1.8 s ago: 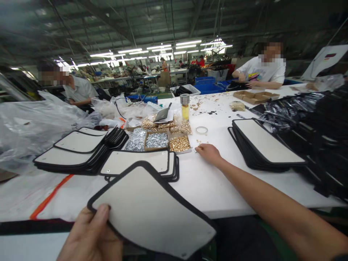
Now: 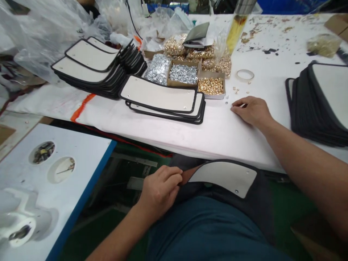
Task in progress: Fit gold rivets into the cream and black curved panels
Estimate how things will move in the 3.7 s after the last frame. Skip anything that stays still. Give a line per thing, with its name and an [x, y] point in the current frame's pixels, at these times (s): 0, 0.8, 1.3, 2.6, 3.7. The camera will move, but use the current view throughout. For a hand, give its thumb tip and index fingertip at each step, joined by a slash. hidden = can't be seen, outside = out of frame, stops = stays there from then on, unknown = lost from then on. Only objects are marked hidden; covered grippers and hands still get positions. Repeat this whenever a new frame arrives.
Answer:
left hand: [174, 181]/[182, 183] [174, 179]/[183, 179] [176, 191]/[184, 188] [190, 187]/[189, 186] [190, 187]/[195, 184]
right hand: [232, 107]/[233, 107] [233, 107]/[234, 106] [235, 107]/[238, 108] [195, 189]/[194, 190] [195, 184]/[191, 179]

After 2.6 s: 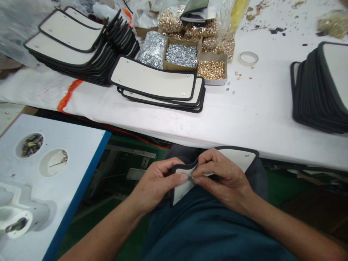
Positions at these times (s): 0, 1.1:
right hand: [195, 177]/[194, 178] [194, 173]/[190, 168]

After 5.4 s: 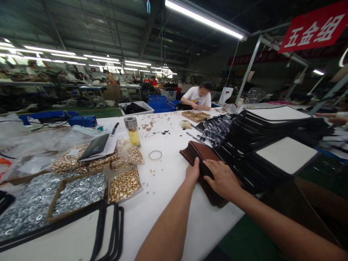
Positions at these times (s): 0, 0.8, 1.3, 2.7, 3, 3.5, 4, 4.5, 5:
cream and black curved panel with brown back: [209, 165] outside hidden outside outside outside outside outside outside
left hand: [198, 159]/[197, 159] [164, 218]/[163, 204] outside unknown
right hand: [207, 176]/[203, 162] outside unknown

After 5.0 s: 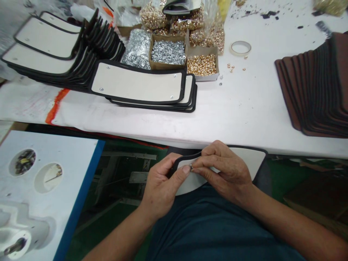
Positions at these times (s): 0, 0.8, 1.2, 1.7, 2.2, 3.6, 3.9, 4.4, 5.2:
cream and black curved panel with brown back: [215, 169] [213, 166] [190, 164] [192, 154] [201, 137] [195, 174] [200, 173] [213, 165] [211, 159]
left hand: [191, 167]/[191, 167] [187, 181]/[194, 176] [152, 157]/[152, 153] [184, 154]/[185, 137] [159, 156]/[146, 149] [193, 192]/[203, 200] [196, 190]/[210, 188] [207, 172]/[206, 174] [210, 167]/[215, 165]
right hand: [194, 166]/[193, 167] [197, 172]/[196, 171] [217, 143]/[219, 128] [206, 137]/[201, 137] [222, 83]/[222, 84] [221, 191]/[221, 200] [223, 189]/[223, 198] [221, 172]/[223, 179] [215, 166]/[214, 169]

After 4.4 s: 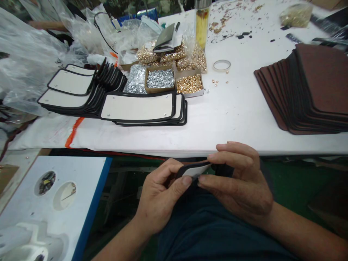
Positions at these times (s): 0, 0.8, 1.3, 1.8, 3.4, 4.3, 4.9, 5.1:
cream and black curved panel with brown back: [196, 171] [194, 166] [185, 170] [177, 175] [189, 167] [179, 176] [187, 176] [186, 176]
left hand: [190, 178]/[191, 180] [192, 173]/[197, 171] [191, 176]/[197, 170] [192, 191]/[200, 189] [156, 164]/[157, 161] [166, 183]/[173, 183] [175, 191]/[178, 190] [175, 192]/[179, 191]
right hand: [204, 177]/[201, 183] [198, 172]/[197, 174] [198, 171]/[198, 158] [201, 182]/[199, 181] [203, 92]/[205, 88] [191, 190]/[190, 194] [192, 200]/[189, 199] [192, 199]/[189, 198]

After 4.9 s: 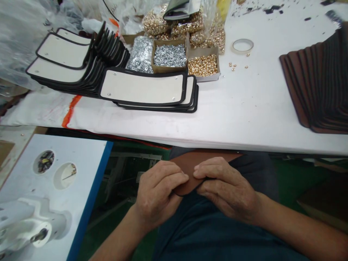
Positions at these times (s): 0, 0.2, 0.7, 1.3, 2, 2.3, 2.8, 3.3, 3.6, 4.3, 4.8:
cream and black curved panel with brown back: [197, 167] [197, 166] [195, 169] [187, 174] [193, 175] [192, 178] [195, 155] [179, 145] [160, 147] [186, 162] [197, 157]
left hand: [183, 181]/[189, 181] [183, 182]/[190, 182] [183, 178]/[187, 177] [184, 170]/[185, 171] [186, 177]/[189, 176] [184, 181]/[190, 177] [179, 166]/[176, 156] [152, 145]/[151, 140] [121, 136]/[125, 132] [177, 153]/[180, 147] [178, 170]/[187, 170]
right hand: [201, 191]/[199, 190] [201, 190]/[199, 190] [195, 176]/[193, 178] [191, 171]/[189, 174] [192, 172]/[193, 163] [190, 173]/[189, 173] [216, 145]/[214, 147] [221, 73]/[223, 72] [218, 72]/[221, 75] [193, 149]/[193, 151] [199, 160]/[205, 162]

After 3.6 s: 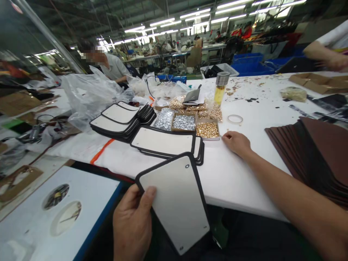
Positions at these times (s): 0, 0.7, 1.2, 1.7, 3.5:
cream and black curved panel with brown back: [177, 199] [198, 219] [207, 216] [210, 219] hidden
left hand: [153, 186]/[151, 180] [191, 207]/[194, 203] [191, 227]/[199, 228] [191, 232]/[201, 229] unknown
right hand: [222, 136]/[224, 137] [205, 207]/[204, 208] [210, 219]/[216, 224] [212, 231]/[206, 215] [207, 200]/[199, 198]

